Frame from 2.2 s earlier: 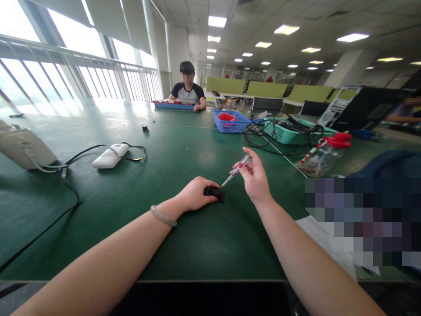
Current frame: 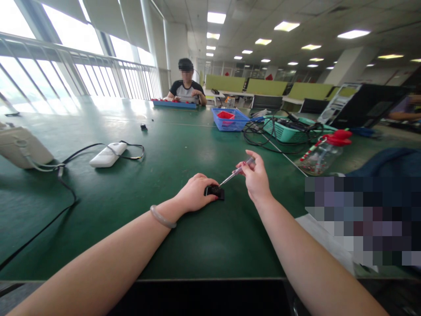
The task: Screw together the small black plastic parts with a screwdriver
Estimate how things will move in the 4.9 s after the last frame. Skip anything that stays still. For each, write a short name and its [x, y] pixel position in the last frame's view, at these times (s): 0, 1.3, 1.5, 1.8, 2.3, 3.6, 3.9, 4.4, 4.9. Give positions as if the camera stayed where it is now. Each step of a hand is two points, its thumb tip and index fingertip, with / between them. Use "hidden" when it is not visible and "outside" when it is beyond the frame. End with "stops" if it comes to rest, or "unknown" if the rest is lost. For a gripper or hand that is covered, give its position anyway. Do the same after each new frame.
clear-handled screwdriver: [237, 171] [238, 172] [232, 174] [230, 175] [230, 178] [232, 178] [232, 178] [233, 175] [236, 172]
left hand: [217, 197]/[219, 187] [215, 194]/[216, 184] [215, 194]/[216, 184] [215, 194]/[216, 185] [214, 193]/[215, 185] [216, 188]/[213, 183] [215, 190]/[213, 182] stops
right hand: [241, 161]/[246, 152] [237, 161]/[247, 151] [228, 168]/[241, 157] [221, 174]/[236, 162] [218, 180]/[231, 172] [224, 178]/[234, 172] [224, 178]/[233, 172] [227, 175]/[236, 168] [239, 162]/[245, 160]

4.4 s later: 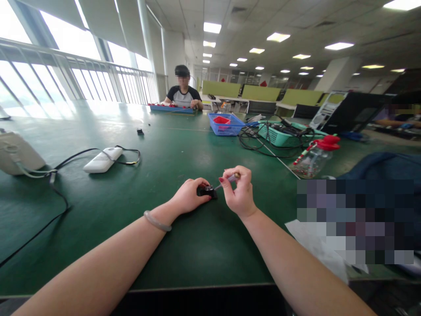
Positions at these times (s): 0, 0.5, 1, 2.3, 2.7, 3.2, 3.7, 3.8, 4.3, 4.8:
clear-handled screwdriver: [228, 180] [231, 177] [228, 180] [223, 181] [222, 180] [230, 174] [230, 175] [230, 176] [210, 186] [222, 178]
right hand: [222, 180]/[230, 173] [234, 167]/[239, 165] [231, 170]/[237, 170] [218, 180]/[217, 171] [218, 182]/[213, 171] [232, 169]/[232, 157] [232, 171]/[232, 157] [232, 173]/[233, 157] [211, 187]/[197, 178] [224, 177]/[218, 166]

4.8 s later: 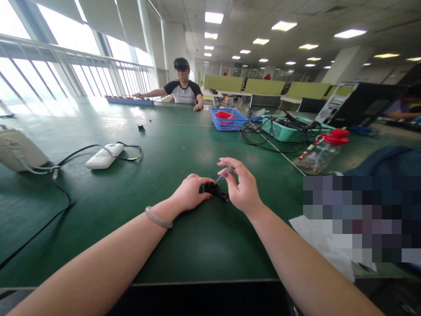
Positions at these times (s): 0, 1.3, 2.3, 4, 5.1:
clear-handled screwdriver: [224, 174] [233, 176] [243, 175] [242, 177] [240, 177]
black plastic housing assembly: [209, 188] [211, 187] [133, 235] [96, 229] [104, 226]
left hand: [210, 196]/[214, 183] [214, 189]/[211, 178] [136, 242]/[148, 234] [77, 236]/[92, 215] [98, 231]/[117, 215]
right hand: [226, 173]/[220, 160] [233, 166]/[238, 158] [248, 162]/[252, 154] [244, 163]/[248, 155] [242, 164]/[245, 155]

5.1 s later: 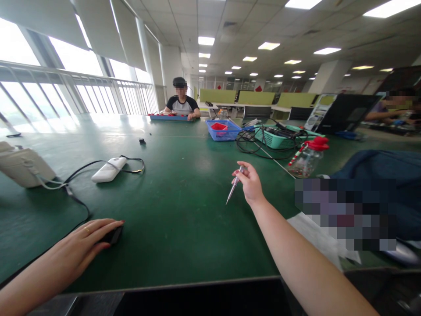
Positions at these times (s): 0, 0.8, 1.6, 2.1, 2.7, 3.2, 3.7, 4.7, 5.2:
clear-handled screwdriver: [235, 183] [235, 184] [230, 179] [229, 176] [225, 176] [224, 176] [225, 175] stops
black plastic housing assembly: [112, 234] [108, 240] [213, 195] [210, 193] stops
left hand: [107, 240]/[123, 224] [103, 243]/[120, 228] [216, 202]/[219, 193] [211, 199]/[212, 187] stops
right hand: [236, 171]/[238, 164] [235, 171]/[237, 164] [227, 177]/[226, 165] [227, 174]/[230, 163] [224, 175]/[228, 165] [222, 175]/[225, 164] [229, 172]/[228, 159] [229, 171]/[229, 158] [233, 167]/[237, 157]

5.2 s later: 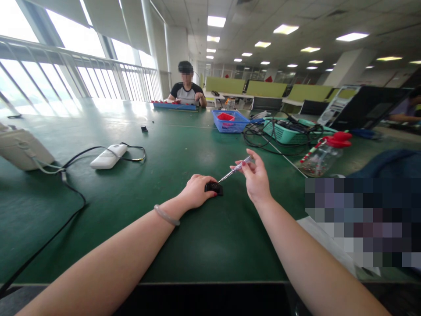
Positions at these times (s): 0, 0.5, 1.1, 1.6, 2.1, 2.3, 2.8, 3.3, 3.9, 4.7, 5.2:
clear-handled screwdriver: [236, 169] [236, 171] [236, 173] [237, 171] [235, 173] [236, 173] [237, 174] [239, 173] [238, 173] [233, 177] [227, 185]
right hand: [242, 161]/[246, 150] [242, 162]/[248, 157] [242, 165]/[247, 162] [242, 162]/[247, 155] [239, 163]/[245, 158] [239, 165]/[245, 160] [243, 167]/[247, 160] [246, 166]/[249, 160] [244, 163]/[250, 159] [228, 172]/[240, 168] [219, 183]/[225, 183]

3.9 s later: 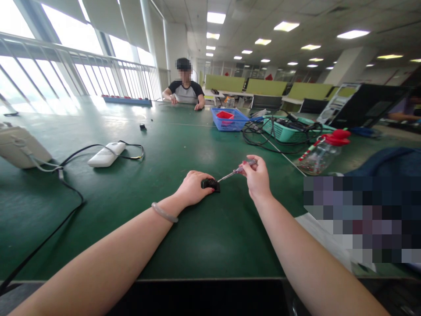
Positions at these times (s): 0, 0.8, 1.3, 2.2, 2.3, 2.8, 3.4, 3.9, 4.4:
clear-handled screwdriver: [237, 171] [231, 174] [225, 182] [233, 179] [235, 175] [232, 173] [238, 171] [229, 175] [220, 181]
small black plastic insert with metal contacts: hidden hidden hidden [220, 183] [223, 180] [226, 178] [229, 176] stops
left hand: [213, 189]/[214, 181] [213, 189]/[214, 181] [214, 188]/[213, 181] [214, 196]/[215, 186] [213, 197]/[215, 186] [213, 198]/[216, 185] [213, 194]/[217, 183] [211, 197]/[219, 183] [213, 195]/[216, 189]
right hand: [242, 161]/[248, 157] [226, 170]/[239, 166] [217, 180]/[223, 180] [223, 174]/[230, 175] [226, 171]/[234, 169] [229, 165]/[232, 162] [238, 162]/[241, 152] [225, 173]/[221, 162] [211, 185]/[215, 179]

